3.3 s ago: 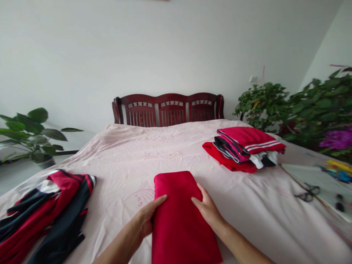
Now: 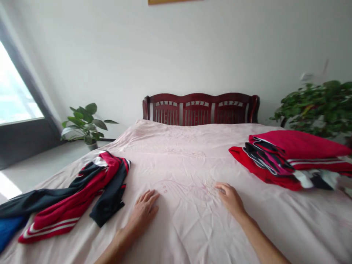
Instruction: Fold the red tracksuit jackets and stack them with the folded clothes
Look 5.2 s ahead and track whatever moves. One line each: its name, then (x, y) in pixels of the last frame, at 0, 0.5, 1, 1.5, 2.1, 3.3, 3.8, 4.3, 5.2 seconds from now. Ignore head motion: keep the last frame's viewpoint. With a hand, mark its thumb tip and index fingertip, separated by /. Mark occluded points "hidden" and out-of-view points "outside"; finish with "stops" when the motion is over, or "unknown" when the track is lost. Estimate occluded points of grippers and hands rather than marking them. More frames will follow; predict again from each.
red tracksuit jacket with navy sleeves and white collar: (85, 192) (85, 192) (85, 192) (81, 193) (164, 187) (172, 195) (173, 193) (186, 180) (190, 183)
left hand: (155, 206)/(159, 195) (153, 206)/(158, 196) (149, 202)/(154, 194) (114, 180)/(117, 173) (171, 219)/(179, 214) (143, 187)/(146, 180) (144, 180)/(147, 174) (147, 161)/(157, 153) (190, 203)/(189, 205)
right hand: (220, 191)/(214, 187) (219, 190)/(214, 186) (220, 188)/(215, 185) (220, 188)/(216, 185) (225, 184)/(221, 181) (229, 170)/(228, 166) (206, 165)/(208, 163) (242, 170)/(242, 169) (170, 181)/(174, 176)

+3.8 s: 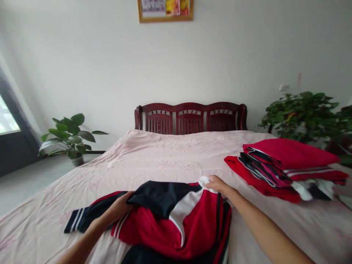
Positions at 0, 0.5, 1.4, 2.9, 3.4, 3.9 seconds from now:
red tracksuit jacket with navy sleeves and white collar: (168, 222) (183, 207) (187, 210) (177, 174) (179, 186) (177, 189)
left hand: (134, 203)/(138, 195) (137, 182)/(149, 171) (189, 234)/(187, 236) (139, 152)/(131, 151) unknown
right hand: (203, 180)/(205, 177) (241, 185)/(240, 183) (164, 205)/(168, 197) (213, 132)/(212, 133) (220, 177)/(222, 177) unknown

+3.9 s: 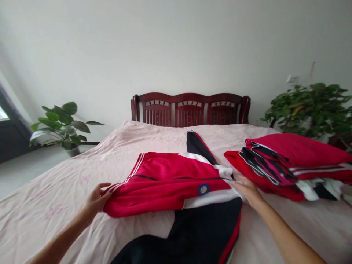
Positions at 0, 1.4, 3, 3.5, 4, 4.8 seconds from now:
red tracksuit jacket with navy sleeves and white collar: (173, 186) (173, 200) (175, 201) (178, 198) (171, 200) (166, 209)
left hand: (120, 191)/(115, 186) (131, 205)/(134, 204) outside/(148, 252) (145, 185)/(142, 169) unknown

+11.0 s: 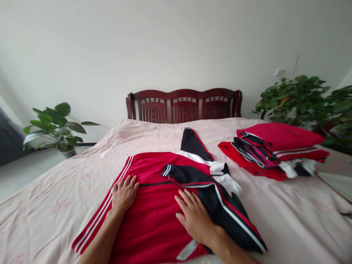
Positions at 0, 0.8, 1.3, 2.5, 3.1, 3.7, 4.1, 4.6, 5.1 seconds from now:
red tracksuit jacket with navy sleeves and white collar: (162, 205) (162, 205) (162, 205) (169, 203) (172, 205) (179, 186) (179, 187) (171, 183) (173, 185)
left hand: (137, 184)/(136, 176) (143, 187)/(142, 177) (142, 187)/(142, 177) (139, 188)/(141, 182) (83, 255)/(99, 235) (113, 186)/(114, 184) (132, 193)/(136, 183) (165, 183)/(177, 189) (144, 168)/(141, 158)
right hand: (179, 215)/(174, 197) (179, 214)/(174, 196) (179, 215)/(174, 197) (234, 175)/(233, 173) (229, 193)/(226, 189) (237, 160)/(236, 160) (232, 166)/(231, 167) (193, 189)/(183, 183) (223, 222)/(199, 198)

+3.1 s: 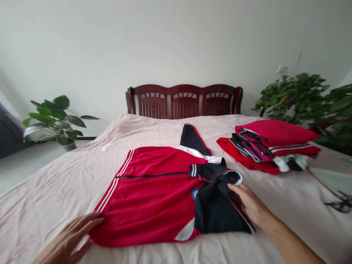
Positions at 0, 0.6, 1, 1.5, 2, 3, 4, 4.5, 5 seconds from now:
red tracksuit jacket with navy sleeves and white collar: (172, 194) (178, 178) (179, 178) (171, 174) (173, 176) (170, 177) (168, 178) (170, 178) (171, 177)
left hand: (90, 236)/(104, 219) (115, 176)/(117, 175) (134, 183)/(138, 175) (165, 174)/(176, 180) (146, 160)/(143, 150) unknown
right hand: (225, 184)/(222, 181) (234, 155)/(233, 154) (229, 161)/(228, 161) (192, 179)/(182, 174) (219, 209)/(197, 188) (237, 197)/(225, 181) (223, 191)/(222, 194) (226, 185)/(225, 189) (223, 185)/(226, 189)

